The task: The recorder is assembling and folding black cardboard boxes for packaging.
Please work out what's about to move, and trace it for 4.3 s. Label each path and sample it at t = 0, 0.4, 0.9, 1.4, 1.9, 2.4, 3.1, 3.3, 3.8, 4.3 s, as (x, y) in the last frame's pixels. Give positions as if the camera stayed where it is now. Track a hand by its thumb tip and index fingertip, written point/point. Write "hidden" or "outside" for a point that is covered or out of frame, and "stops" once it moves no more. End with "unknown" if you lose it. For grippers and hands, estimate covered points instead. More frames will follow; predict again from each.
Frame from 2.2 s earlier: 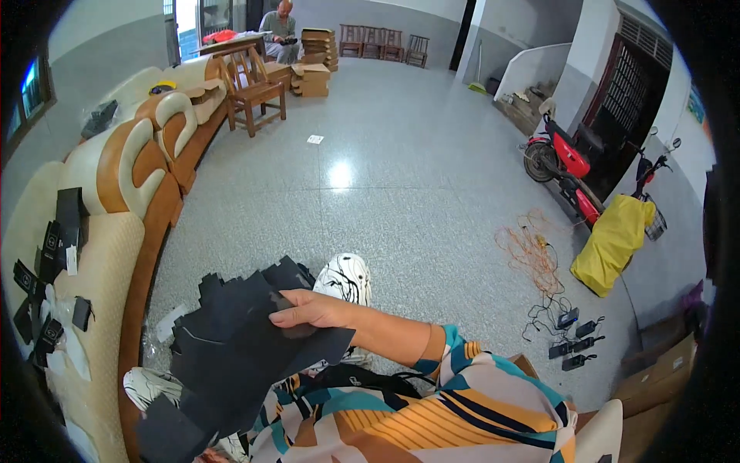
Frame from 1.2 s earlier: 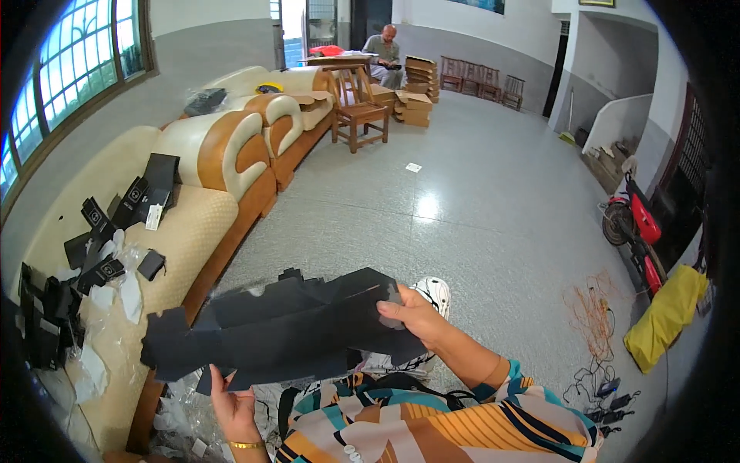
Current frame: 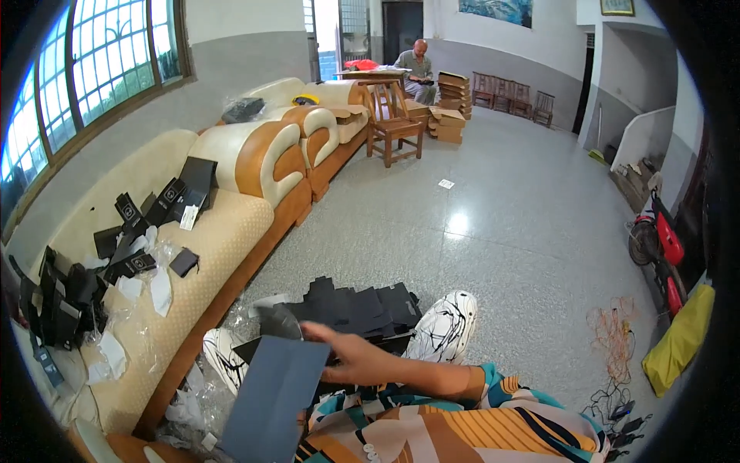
flat black die-cut cardboard sheet: (277, 376) (289, 383) (323, 381) (318, 331) (363, 276) (352, 292) (288, 297) (274, 302) (288, 314) (300, 322)
left hand: (276, 356)/(275, 338) (251, 346)/(235, 334) (264, 344)/(258, 341) (277, 355)/(239, 339) (368, 368)/(373, 347) (327, 329)/(318, 310) (301, 292)/(298, 286) (277, 296)/(271, 288) (275, 311)/(273, 305) (269, 323)/(273, 317)
right hand: (316, 372)/(305, 324) (323, 367)/(306, 338) (326, 353)/(324, 327) (323, 325)/(322, 327) (382, 256)/(372, 266) (368, 281)/(352, 286) (315, 318)/(305, 317) (310, 330)/(287, 342) (325, 324)/(312, 326) (328, 327)/(319, 330)

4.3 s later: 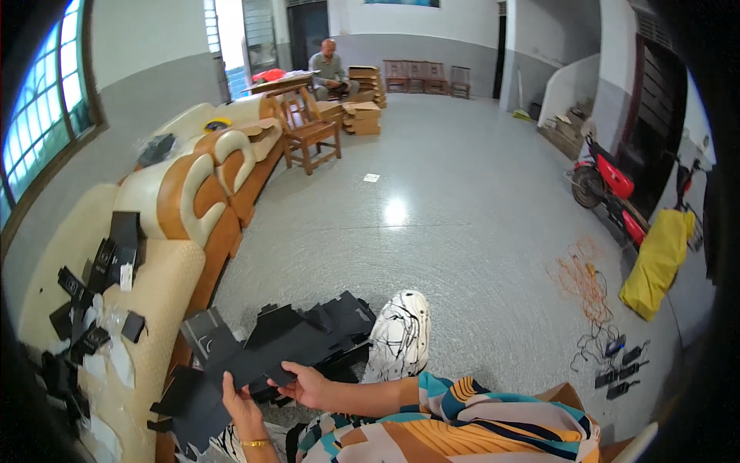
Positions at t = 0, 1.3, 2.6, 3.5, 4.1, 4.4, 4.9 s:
flat black die-cut cardboard sheet: (254, 365) (287, 338) (308, 347) (311, 344) (313, 353) (310, 352) (305, 350)
left hand: (225, 374)/(228, 366) (277, 357)/(277, 352) (306, 349)/(293, 333) (306, 363)/(285, 339) (307, 364)/(283, 349) (306, 361)/(284, 342) (297, 354)/(275, 338)
right hand: (282, 363)/(275, 367) (340, 320)/(341, 324) (363, 337)/(363, 342) (354, 330)/(363, 332) (344, 352)/(350, 329) (348, 350)/(358, 324) (349, 338)/(352, 312)

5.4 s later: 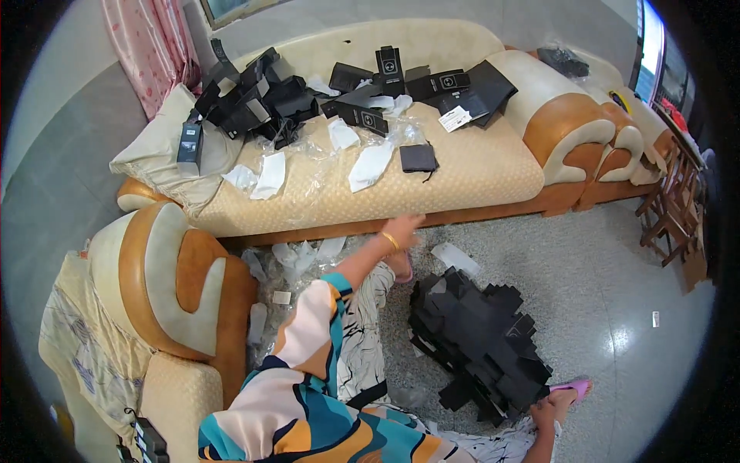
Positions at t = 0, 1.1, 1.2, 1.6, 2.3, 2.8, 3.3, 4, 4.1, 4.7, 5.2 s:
black box with long lid flap: (358, 116) (334, 103) (324, 101) (275, 151) (204, 352) (292, 357) (332, 355) (331, 364) (332, 361) (330, 360) (326, 362)
folded black cardboard insert: hidden hidden hidden hidden (240, 357) (329, 385) (358, 383) hidden hidden hidden (342, 380)
left hand: (417, 240)/(423, 215) (327, 91)/(324, 89) (318, 84)/(314, 81) (206, 98)/(206, 92) (102, 294)/(94, 264) (204, 281)/(213, 253) (309, 323)/(308, 311) (298, 341)/(296, 321) (304, 345)/(306, 331) (306, 358)/(303, 334) (307, 361)/(305, 337)
right hand: (531, 407)/(540, 399) (512, 418)/(514, 416) (511, 418)/(513, 415) (518, 389)/(520, 384) (398, 374)/(399, 349) (377, 389)/(385, 384) (388, 378)/(396, 363) (360, 380)/(370, 362) (360, 380)/(373, 364) (342, 390)/(364, 363) (338, 390)/(367, 371)

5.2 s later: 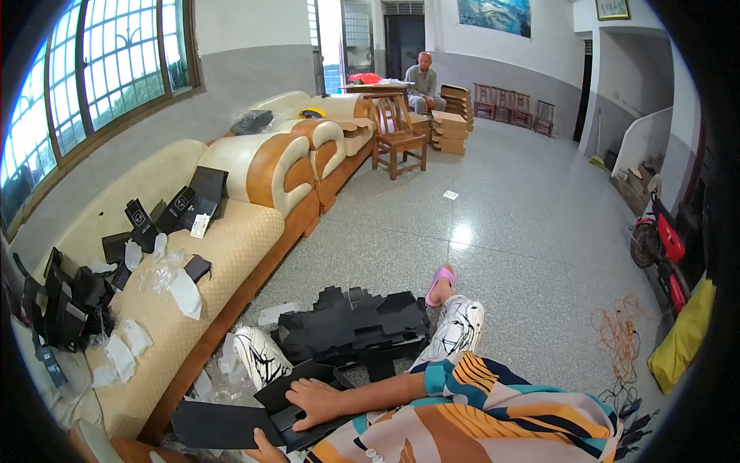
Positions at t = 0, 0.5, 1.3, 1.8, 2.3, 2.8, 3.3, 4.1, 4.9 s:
black box with long lid flap: (268, 419) (274, 415) (284, 412) (288, 408) (289, 406) (288, 409) (292, 406) (287, 398) (301, 402)
folded black cardboard insert: (291, 419) (300, 410) (309, 412) (312, 410) (318, 408) (324, 410) (331, 400) (328, 400) (337, 396)
left hand: (258, 428)/(241, 422) (255, 424)/(253, 419) (267, 421)/(265, 420) (277, 416)/(277, 424) (282, 417)/(278, 415) (273, 420)/(268, 411) (266, 418)/(257, 414) (261, 408)/(253, 402) (311, 416)/(294, 380)
right hand: (299, 427)/(296, 401) (303, 417)/(304, 401) (319, 413)/(313, 404) (323, 408)/(319, 403) (338, 411)/(324, 400) (335, 419)/(321, 398) (340, 416)/(324, 382) (344, 399)/(325, 375) (354, 405)/(328, 379)

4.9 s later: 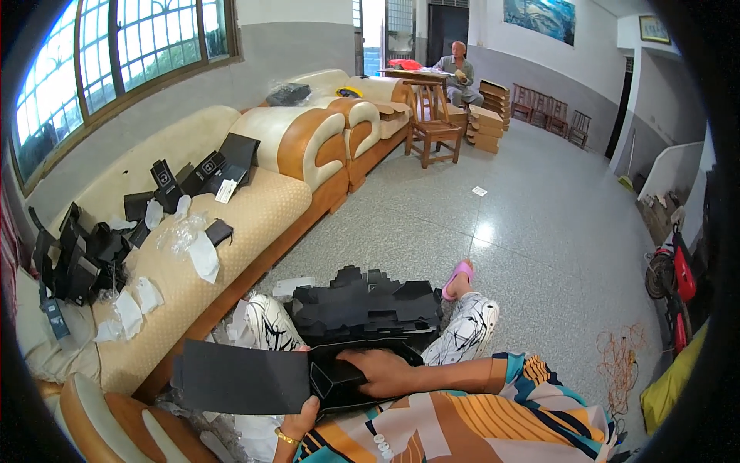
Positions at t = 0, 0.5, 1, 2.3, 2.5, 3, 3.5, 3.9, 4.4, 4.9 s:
black box with long lid flap: (306, 380) (313, 391) (320, 390) (305, 360) (310, 354) (307, 353) (293, 338) (297, 350) (268, 353) (232, 342)
folded black cardboard insert: (343, 377) (358, 380) (378, 383) (378, 357) (382, 327) (388, 348) (367, 306) (386, 335) (342, 352) (295, 365)
left hand: (315, 395)/(303, 356) (321, 406)/(311, 358) (326, 412)/(317, 356) (304, 371)/(294, 352) (304, 370)/(295, 345) (300, 365)/(301, 355) (287, 352)/(292, 351) (297, 360)/(288, 351) (255, 357)/(256, 361) (264, 380)/(228, 363)
right hand: (360, 388)/(337, 359) (376, 388)/(356, 358) (391, 385)/(376, 356) (417, 361)/(404, 332) (415, 343)/(408, 307) (414, 339)/(421, 312) (387, 330)/(391, 303) (409, 338)/(422, 314) (376, 365)/(376, 342) (328, 378)/(321, 355)

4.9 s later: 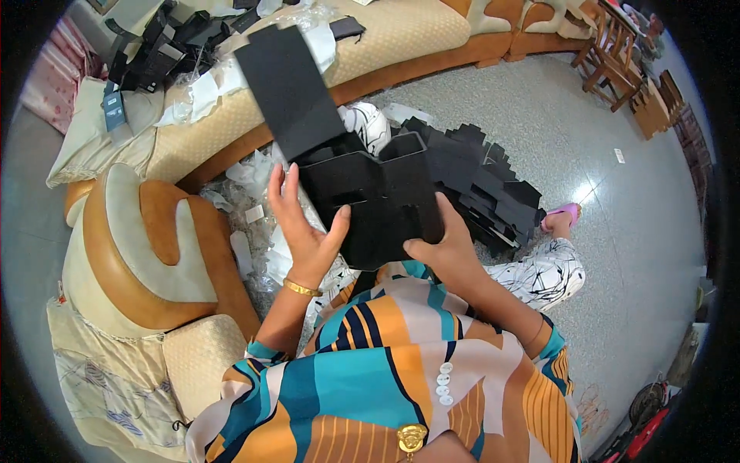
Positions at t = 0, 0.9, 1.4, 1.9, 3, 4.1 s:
black box with long lid flap: (318, 145) (366, 135) (384, 138) (339, 170) (281, 26) (281, 26)
folded black cardboard insert: (382, 206) (424, 189) (421, 217) (420, 207) (478, 198) (478, 185)
left hand: (333, 207)/(299, 169) (347, 191)/(341, 197) (353, 191)/(338, 157) (303, 183)/(295, 162) (276, 58)/(283, 60) (470, 160)/(466, 140)
right hand: (411, 242)/(418, 210) (484, 199)/(512, 154) (360, 170)/(379, 170) (434, 124)/(449, 145) (536, 166)/(528, 166) (500, 178)/(509, 176)

